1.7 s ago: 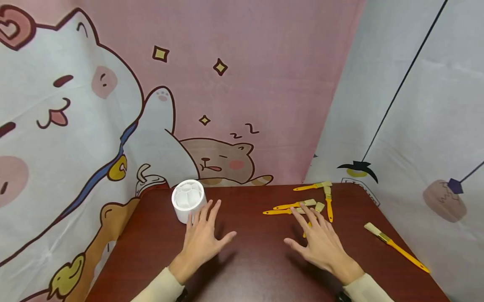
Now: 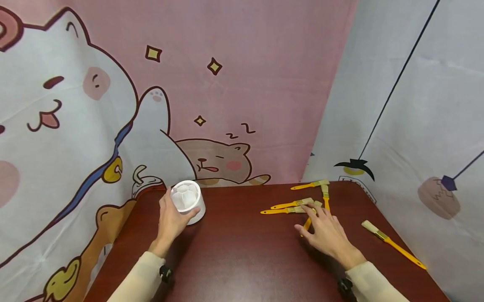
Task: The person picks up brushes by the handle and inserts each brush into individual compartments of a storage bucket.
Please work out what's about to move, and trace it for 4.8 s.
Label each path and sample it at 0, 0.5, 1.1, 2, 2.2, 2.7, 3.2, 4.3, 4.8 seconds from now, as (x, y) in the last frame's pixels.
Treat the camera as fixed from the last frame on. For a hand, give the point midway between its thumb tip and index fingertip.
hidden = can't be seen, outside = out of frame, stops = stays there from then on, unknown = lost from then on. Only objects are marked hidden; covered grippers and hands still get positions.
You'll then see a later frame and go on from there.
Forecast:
white round compartment bucket: (188, 201) (189, 202) (197, 207) (221, 220) (223, 221) (231, 228) (239, 232) stops
left hand: (188, 199) (188, 200) (197, 204) (223, 218) (227, 220) (234, 226) (241, 230) stops
right hand: (304, 217) (309, 214) (315, 211) (328, 208) (330, 206) (333, 200) (333, 195) (335, 199) (337, 197)

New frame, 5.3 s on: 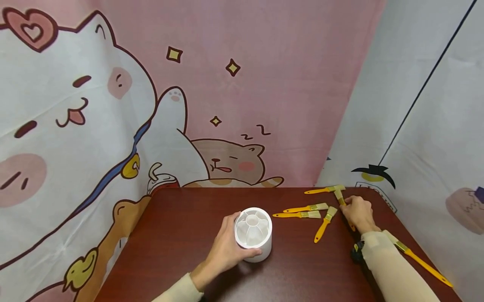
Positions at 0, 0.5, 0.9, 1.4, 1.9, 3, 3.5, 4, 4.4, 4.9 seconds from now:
yellow-handled paintbrush: (344, 207) (346, 207) (348, 206) (341, 207) (332, 210) (305, 212) (292, 216) (275, 221) (263, 226) (256, 232)
right hand: (351, 204) (352, 203) (351, 202) (346, 202) (337, 204) (312, 207) (299, 213) (285, 222) (271, 229) (264, 237)

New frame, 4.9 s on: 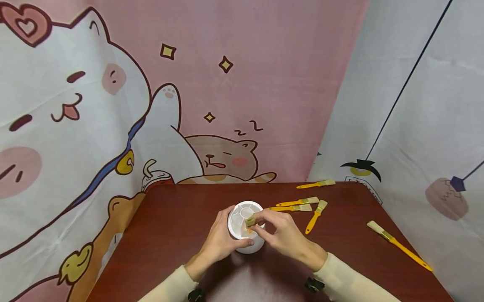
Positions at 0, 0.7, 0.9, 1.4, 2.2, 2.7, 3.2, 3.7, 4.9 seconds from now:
yellow-handled paintbrush: (250, 224) (246, 231) (243, 232) (239, 231) (240, 231) (235, 230) (232, 227) (233, 226) (229, 221)
yellow-handled paintbrush: (316, 216) (316, 216) (316, 216) (316, 216) (316, 216) (312, 219) (314, 216) (314, 215) (328, 220)
right hand: (256, 227) (253, 233) (252, 236) (262, 231) (308, 211) (322, 210) (327, 212) (325, 215) (333, 212)

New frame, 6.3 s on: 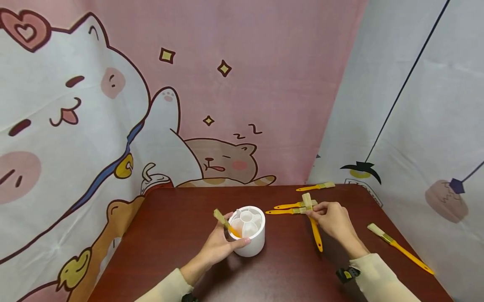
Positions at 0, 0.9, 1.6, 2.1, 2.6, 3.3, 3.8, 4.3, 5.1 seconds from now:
yellow-handled paintbrush: (313, 222) (298, 220) (281, 216) (270, 212) (262, 211) (254, 212) (251, 220) (249, 224) (247, 231)
right hand: (317, 214) (300, 213) (285, 211) (275, 209) (266, 208) (260, 214) (256, 223) (256, 228) (256, 235)

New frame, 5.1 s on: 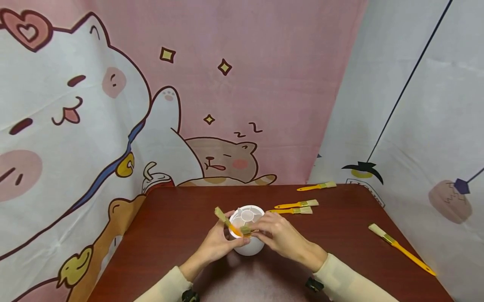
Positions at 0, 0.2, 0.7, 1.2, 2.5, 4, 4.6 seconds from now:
yellow-handled paintbrush: (228, 223) (228, 223) (227, 219) (227, 215) (230, 210) (238, 201) (238, 201)
yellow-handled paintbrush: (247, 231) (246, 231) (239, 230) (237, 230) (234, 227) (230, 217) (230, 217)
yellow-handled paintbrush: (400, 248) (400, 248) (400, 248) (400, 248) (385, 235) (378, 234) (357, 224)
right hand: (255, 234) (256, 234) (272, 230) (302, 228) (386, 230) (384, 235) (363, 223)

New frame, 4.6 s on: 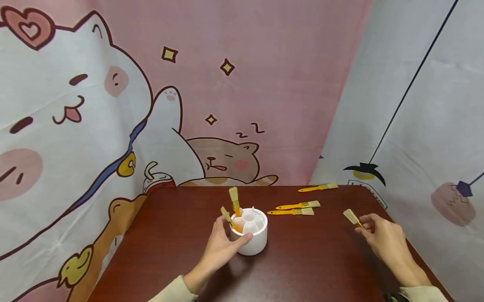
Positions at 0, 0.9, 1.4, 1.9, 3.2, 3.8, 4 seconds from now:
yellow-handled paintbrush: (360, 226) (312, 216) (295, 215) (284, 214) (256, 217) (248, 214) (249, 213)
right hand: (365, 225) (315, 218) (299, 218) (288, 217) (260, 217) (255, 216) (255, 216)

